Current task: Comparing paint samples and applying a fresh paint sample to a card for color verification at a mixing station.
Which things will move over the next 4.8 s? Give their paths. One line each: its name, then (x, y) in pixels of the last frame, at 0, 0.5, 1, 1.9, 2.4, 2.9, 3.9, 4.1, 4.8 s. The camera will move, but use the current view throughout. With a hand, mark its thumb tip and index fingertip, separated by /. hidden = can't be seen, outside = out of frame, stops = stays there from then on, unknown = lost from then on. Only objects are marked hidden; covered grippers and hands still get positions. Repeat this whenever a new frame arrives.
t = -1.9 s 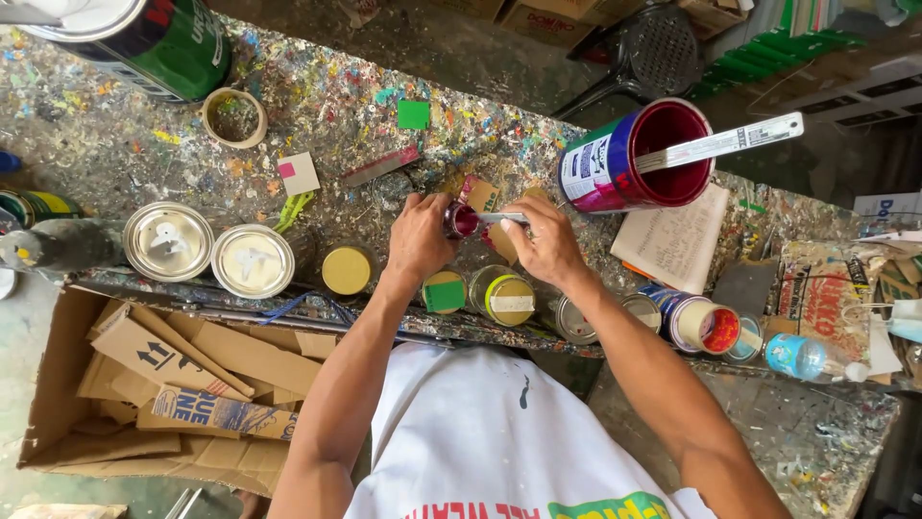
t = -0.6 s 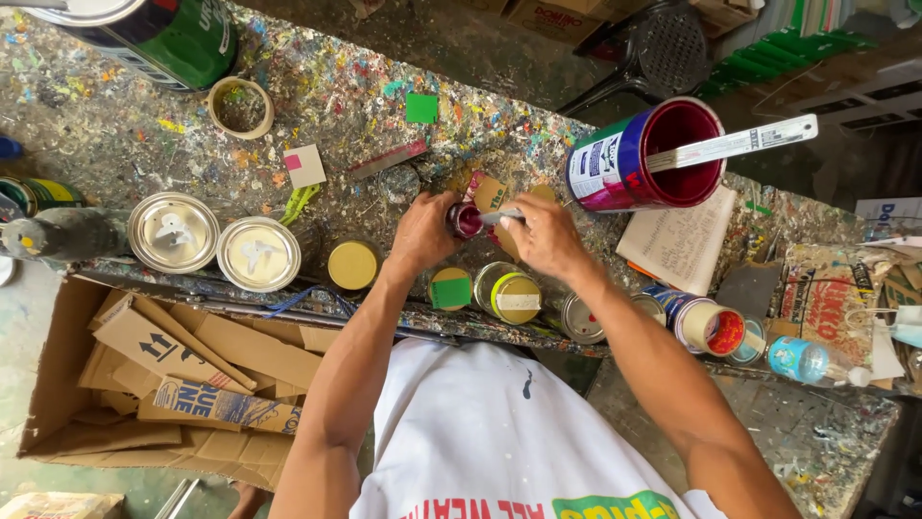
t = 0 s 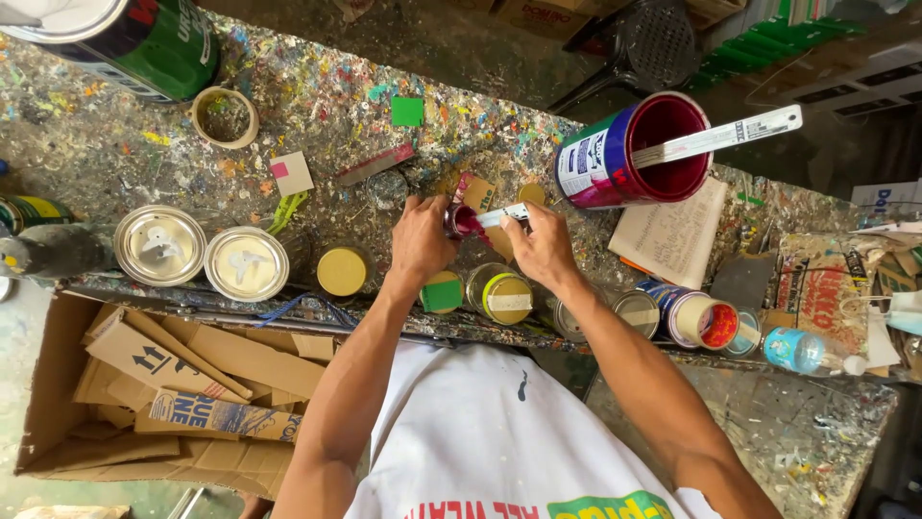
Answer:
small jar of magenta paint: (461, 221) (458, 219) (462, 223) (452, 222) (448, 221) (445, 225) (450, 214) (450, 216) (444, 229)
short white stir stick: (497, 216) (488, 231) (489, 216) (476, 224) (475, 222) (471, 208) (480, 201) (478, 208) (466, 212)
left hand: (453, 243)/(449, 215) (459, 243)/(451, 210) (461, 247)/(458, 209) (459, 244)/(449, 208) (452, 238)/(437, 205) (451, 239)/(438, 206) (449, 242)/(433, 193) (458, 239)/(441, 199) (445, 235)/(436, 208)
right hand: (507, 223)/(505, 222) (505, 235)/(485, 227) (486, 212)/(478, 211) (477, 225)/(464, 217) (485, 224)/(478, 213) (482, 216)/(475, 203) (486, 202)/(493, 209) (480, 206)/(477, 202) (474, 210)/(477, 212)

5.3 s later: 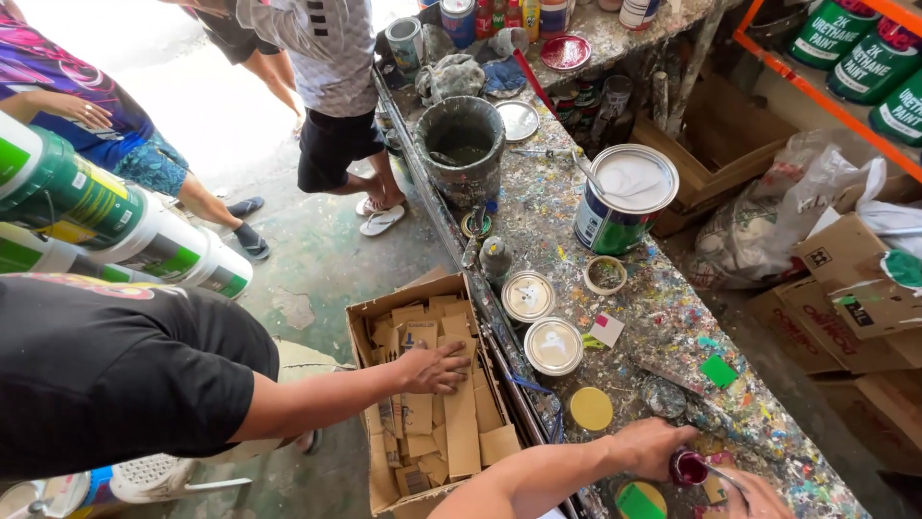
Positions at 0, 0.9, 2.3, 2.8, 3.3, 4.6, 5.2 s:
short white stir stick: (722, 477) (749, 503) (716, 511) (716, 511) (716, 511) (684, 458) (668, 450)
small brown cardboard scrap: outside outside (725, 473) (727, 480) (763, 483) (721, 517) (712, 518)
left hand: (685, 473)/(690, 448) (676, 484)/(699, 447) (675, 480)/(720, 423) (671, 478)/(721, 422) (671, 480)/(722, 429) (669, 488)/(707, 450) (677, 488)/(684, 465)
right hand: (724, 481)/(709, 469) (750, 508)/(748, 502) (721, 488)/(716, 473) (726, 491)/(721, 475) (748, 486)/(745, 472) outside/(711, 506) outside/(698, 513)

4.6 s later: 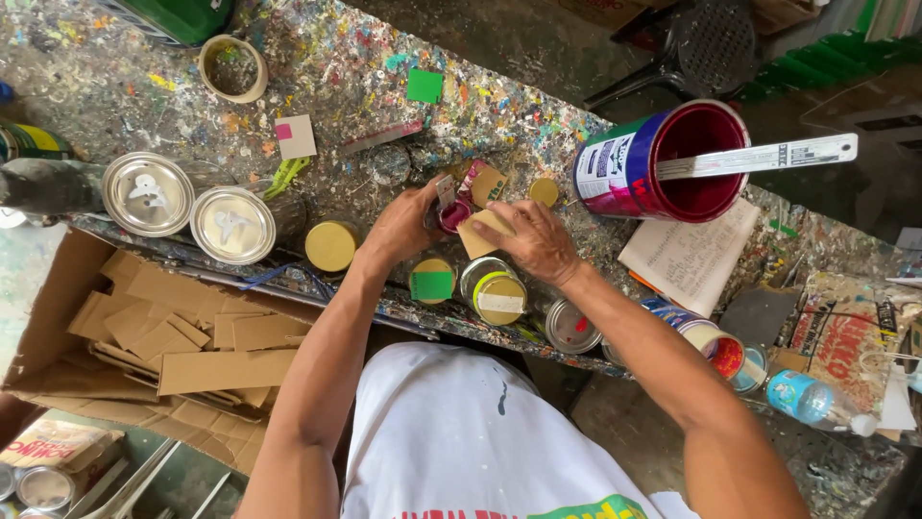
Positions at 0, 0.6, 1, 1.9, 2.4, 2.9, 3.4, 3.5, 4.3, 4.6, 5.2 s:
short white stir stick: (447, 193) (432, 196) (435, 195) (439, 195) (461, 199) (493, 203) (475, 204) (472, 201) (474, 211) (477, 207) (472, 215)
small brown cardboard scrap: (483, 232) (482, 234) (490, 233) (524, 229) (506, 241) stops
left hand: (443, 237)/(449, 178) (449, 232)/(442, 207) (452, 234)/(441, 206) (446, 237)/(438, 205) (448, 236)/(445, 197) (447, 234)/(437, 198) (439, 237)/(433, 194) (438, 237)/(431, 194) (436, 239)/(431, 200) stops
right hand: (506, 225)/(476, 225) (494, 240)/(478, 232) (510, 227)/(480, 222) (522, 234)/(523, 229) (465, 203)/(461, 199) (499, 213)/(504, 240) (478, 208)/(471, 206) (474, 211)/(471, 210) (476, 217)/(472, 216) (478, 211)/(480, 209) (474, 218)/(470, 221)

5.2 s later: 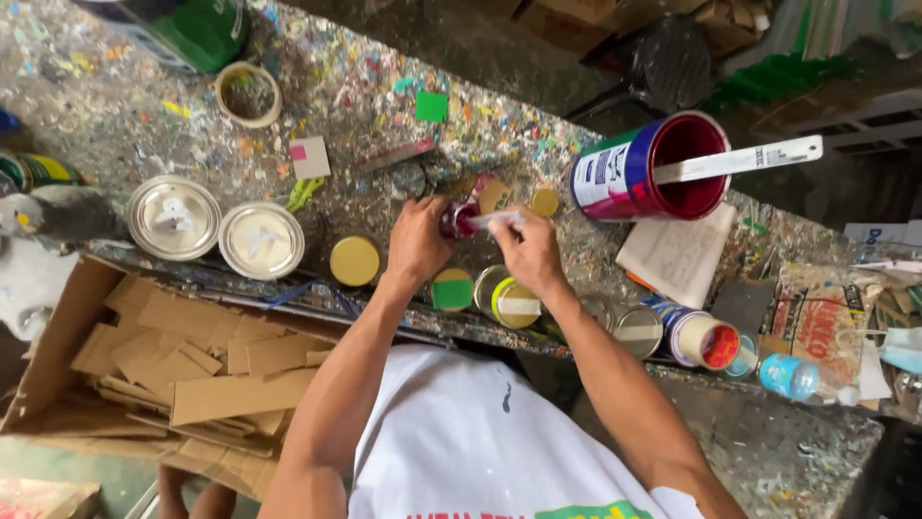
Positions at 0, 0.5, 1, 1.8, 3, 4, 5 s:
small jar of magenta paint: (461, 219) (456, 225) hidden hidden (436, 220) stops
short white stir stick: (496, 219) (484, 205) hidden hidden (466, 203) stops
large magenta and gray sample card: (395, 156) (395, 156) (395, 156) (395, 156) (395, 156) (368, 147) (354, 293)
left hand: (451, 243)/(450, 210) (455, 245)/(453, 195) (563, 301)/(594, 276) (702, 347)/(725, 355) (323, 176)/(322, 173) (347, 185)/(351, 190) (368, 297)/(354, 271)
right hand: (493, 223)/(489, 226) (490, 221)/(489, 227) (690, 378)/(713, 361) outside (596, 330)/(593, 316) (558, 294)/(547, 279) (459, 260)/(456, 264)

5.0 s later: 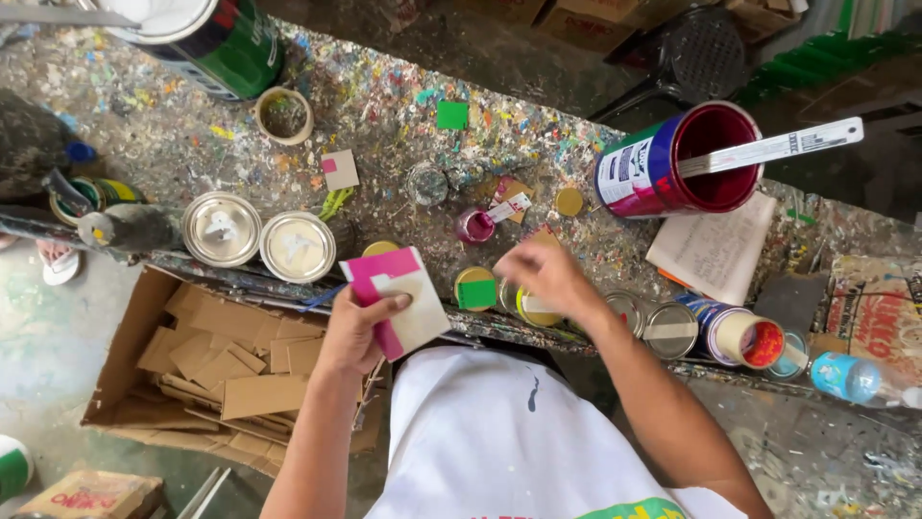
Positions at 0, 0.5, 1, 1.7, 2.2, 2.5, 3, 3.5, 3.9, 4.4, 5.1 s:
short white stir stick: (507, 209) (497, 220) (490, 225) (503, 213) (518, 225) (524, 227) (533, 227) (533, 224) (550, 218) (550, 217) (506, 209)
large magenta and gray sample card: (398, 300) (406, 251) (422, 247) (423, 248) (433, 247) (441, 248) (444, 249) (444, 249) (446, 247) (450, 249) (430, 252)
left hand: (413, 303)/(399, 278) (424, 249)/(406, 231) (439, 241)/(420, 226) (438, 244)/(423, 230) (441, 243)/(432, 233) (449, 243)/(443, 233) (453, 245)/(446, 236) (455, 243)/(448, 234) (453, 240)/(445, 231) (463, 239)/(452, 229) (438, 242)/(426, 228)
right hand: (500, 265)/(497, 269) (496, 222)/(495, 220) (483, 227)/(480, 225) (501, 221)/(500, 226) (531, 225)/(533, 228) (537, 224)/(541, 226) (541, 222)/(550, 235) (545, 221)/(554, 238) (570, 217)/(571, 234) (571, 213)/(569, 229) (499, 227)/(510, 239)

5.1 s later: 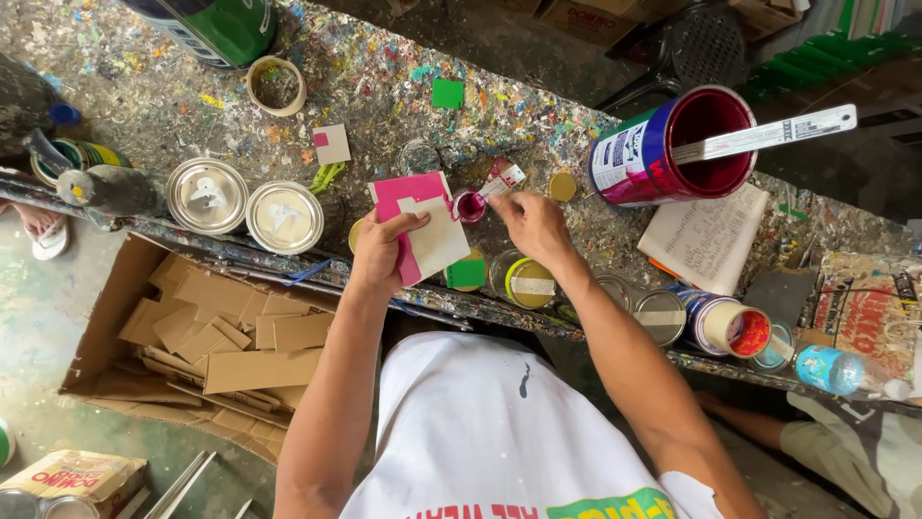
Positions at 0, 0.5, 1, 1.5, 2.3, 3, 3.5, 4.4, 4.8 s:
large magenta and gray sample card: (421, 226) (390, 240) (392, 262) (454, 293) (453, 301) (421, 281) (426, 278) (420, 283) (419, 282)
small green chip with white and magenta reverse: (465, 274) (459, 276) (506, 255) (516, 253) (511, 285) (524, 235) (481, 258) stops
left hand: (429, 217)/(418, 203) (397, 230)/(387, 216) (398, 253)/(396, 234) (463, 289)/(464, 269) (462, 301)/(459, 286) (437, 270)/(430, 242) (440, 274)/(432, 242) (429, 280)/(426, 248) (430, 276)/(425, 243)
right hand: (492, 205)/(503, 220) (467, 293)/(474, 264) (512, 277)/(492, 230) (512, 280)/(514, 229) (509, 262)/(496, 279) (527, 260)/(524, 236) (490, 272)/(470, 269) (496, 270)/(472, 269) (503, 266)/(473, 265)

